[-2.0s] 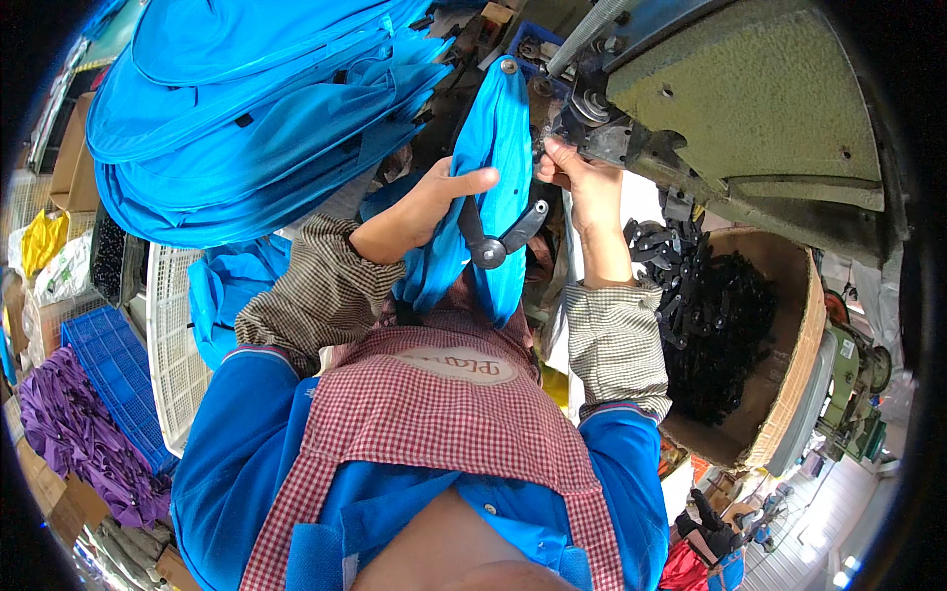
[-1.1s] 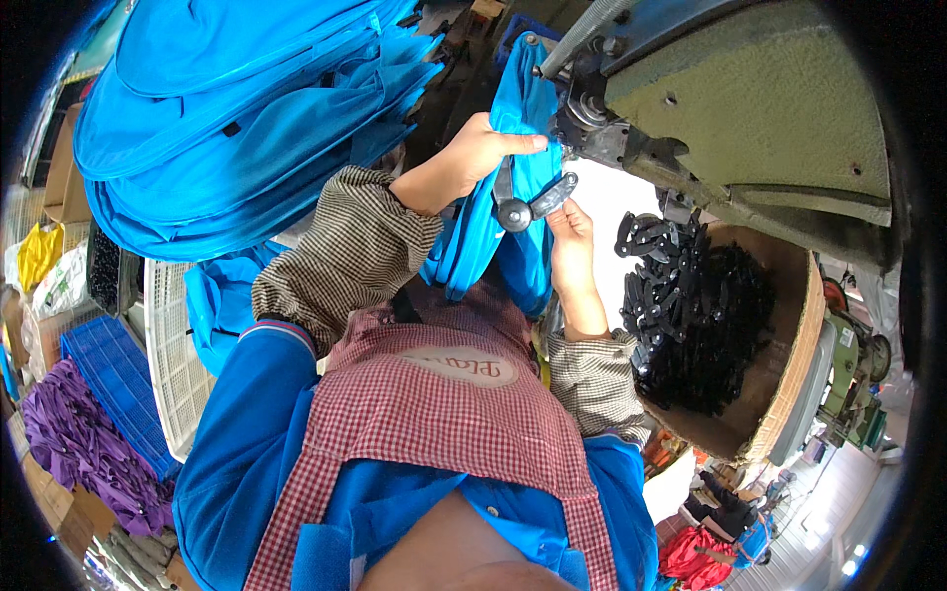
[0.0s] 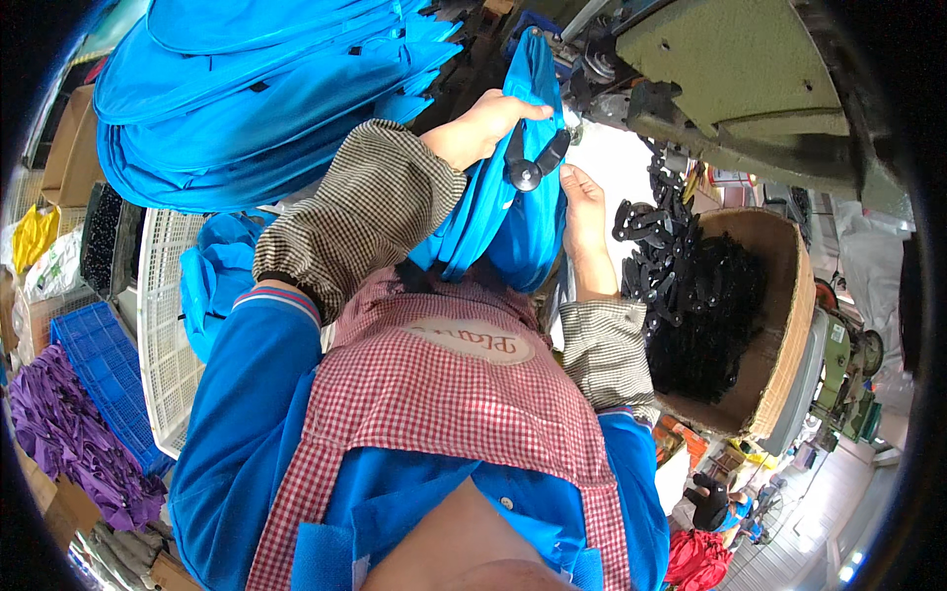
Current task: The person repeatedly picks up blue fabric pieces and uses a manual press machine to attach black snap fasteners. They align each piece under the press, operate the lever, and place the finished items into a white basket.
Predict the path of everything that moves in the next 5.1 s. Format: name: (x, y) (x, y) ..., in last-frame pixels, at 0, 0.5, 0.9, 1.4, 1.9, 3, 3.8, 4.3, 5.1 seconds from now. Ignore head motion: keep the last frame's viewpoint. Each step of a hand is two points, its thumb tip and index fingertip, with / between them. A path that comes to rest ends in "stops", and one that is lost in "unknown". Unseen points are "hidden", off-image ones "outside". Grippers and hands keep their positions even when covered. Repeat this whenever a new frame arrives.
blue fabric canopy: (518, 163) (504, 164) (501, 177) (533, 160) (278, 324) (228, 286) stops
blue fabric canopy: hidden hidden hidden hidden hidden outside (389, 368) (527, 244) (547, 216)
black plastic hinge: (525, 171) (523, 174) (521, 172) (487, 193) (273, 390) hidden hidden hidden hidden
left hand: (550, 110)/(550, 110) (542, 105)/(542, 117) (512, 141)/(511, 127) (471, 147)/(466, 135) (265, 357)/(235, 350) unknown
right hand: (560, 167)/(547, 160) (551, 148)/(543, 170) (556, 144)/(549, 171) (553, 140)/(558, 126) (568, 126)/(571, 131) (548, 109)/(544, 109) (543, 264)/(505, 215) (565, 214)/(558, 197) (573, 179)/(582, 164)

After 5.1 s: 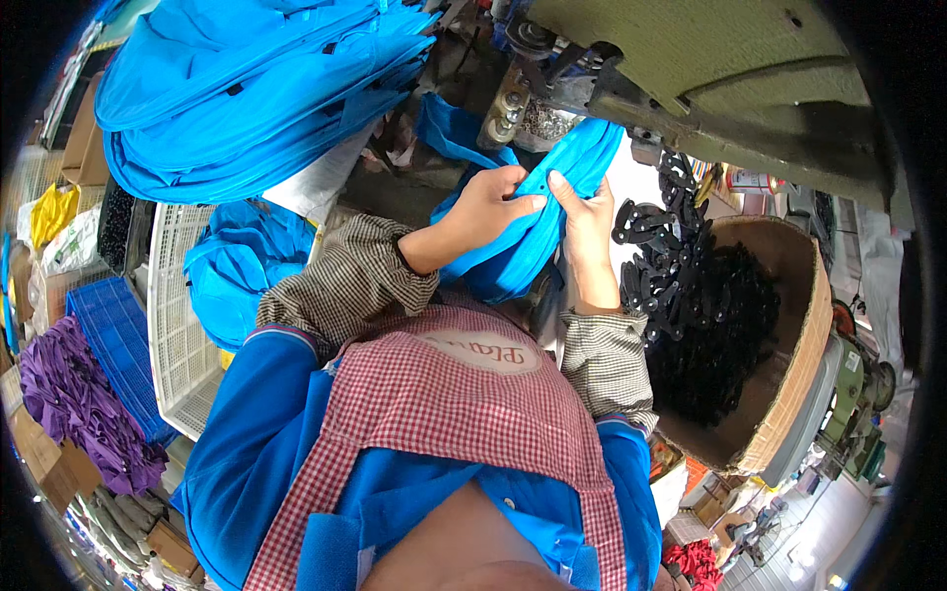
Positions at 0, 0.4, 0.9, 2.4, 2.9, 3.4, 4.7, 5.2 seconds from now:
blue fabric canopy: (525, 214) (501, 186) (493, 176) (495, 194) (486, 216) (457, 212) (490, 174) (483, 152)
black plastic hinge: hidden hidden hidden (510, 175) (488, 266) (446, 271) (473, 165) (494, 169)
left hand: (536, 205)/(535, 199) (525, 138)/(520, 146) (493, 156)/(493, 157) (507, 139)/(517, 150) (482, 250)/(498, 234) (461, 235)/(467, 212) (521, 112)/(527, 110) (500, 111)/(512, 118)
right hand: (552, 175)/(566, 159) (540, 116)/(551, 102) (537, 167)/(531, 165) (586, 161)/(589, 158) (561, 120)/(564, 119) (533, 131)/(531, 126) (548, 126)/(538, 124) (523, 127)/(521, 156)

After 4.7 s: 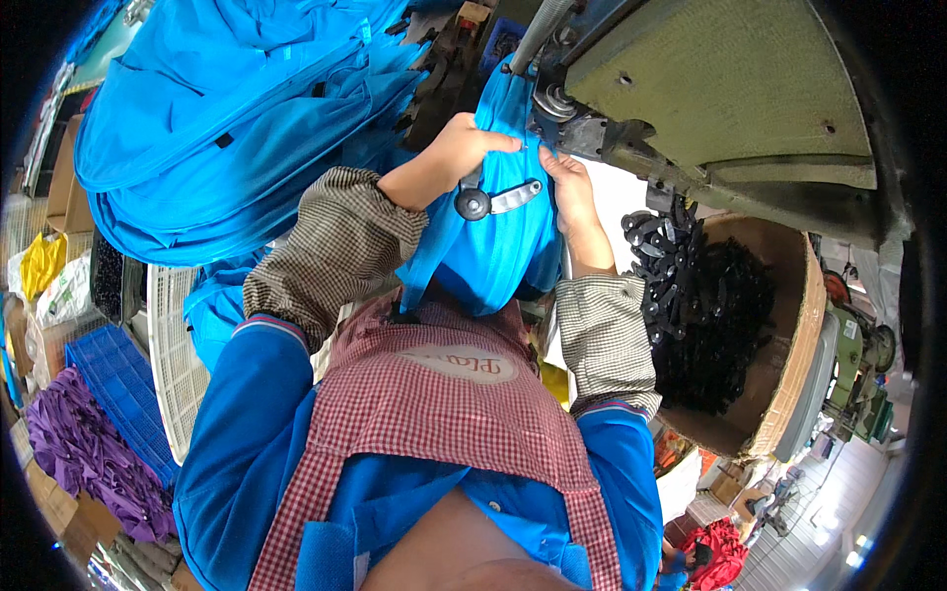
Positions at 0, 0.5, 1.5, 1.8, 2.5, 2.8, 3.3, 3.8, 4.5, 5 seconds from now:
blue fabric canopy: (491, 207) (484, 189) (497, 195) (482, 200) (440, 339) (451, 327) (524, 313) (493, 274) (483, 219) (484, 216)
black plastic hinge: (475, 201) (497, 205) (487, 200) (477, 250) (298, 373) hidden hidden hidden hidden hidden
left hand: (518, 144)/(522, 139) (497, 146)/(508, 151) (498, 186)/(501, 175) (490, 237)/(491, 200) (289, 369)/(309, 335) (356, 343)/(339, 317) (529, 326)/(521, 302) (518, 233)/(515, 219) (509, 159)/(510, 159) (508, 160)/(506, 159)
right hand: (542, 153)/(531, 150) (522, 161)/(523, 189) (540, 137)/(544, 122) (542, 138)/(538, 137) (526, 270)/(505, 275) (493, 331)/(483, 329) (547, 299)/(539, 278) (532, 198)/(519, 188) (527, 141)/(532, 124) (517, 136)/(519, 123)

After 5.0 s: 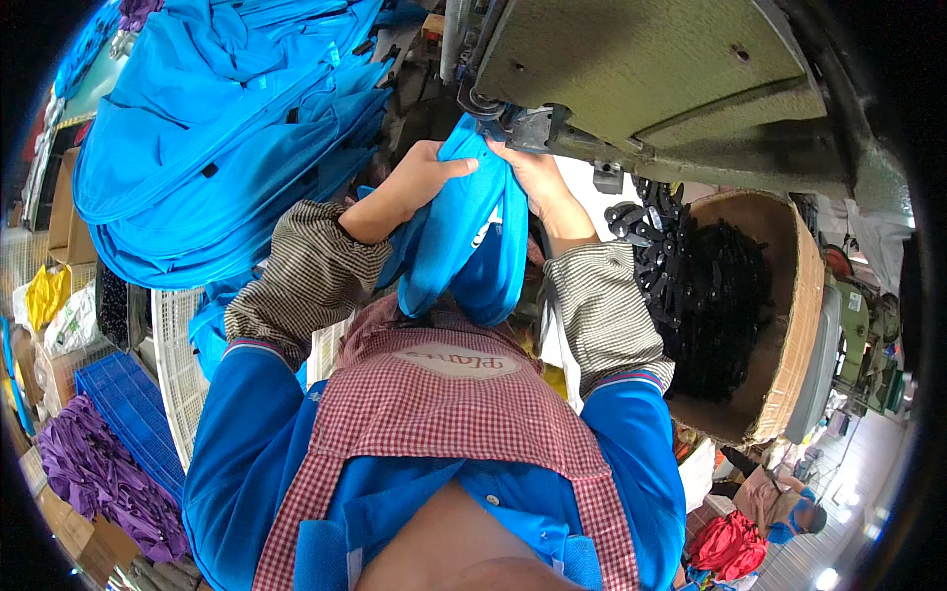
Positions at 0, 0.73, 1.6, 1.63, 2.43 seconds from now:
blue fabric canopy: (462, 222) (463, 214) (457, 220) (457, 220) (440, 207)
black plastic hinge: hidden (627, 217) (509, 204) (509, 204) (437, 267)
left hand: (478, 165)/(479, 164) (464, 181)/(456, 171) (474, 180)/(479, 179) (473, 179)/(479, 178) (429, 204)/(447, 181)
right hand: (488, 141)/(491, 128) (620, 230)/(621, 218) (512, 196)/(516, 203) (509, 197)/(513, 203) (507, 154)/(512, 155)

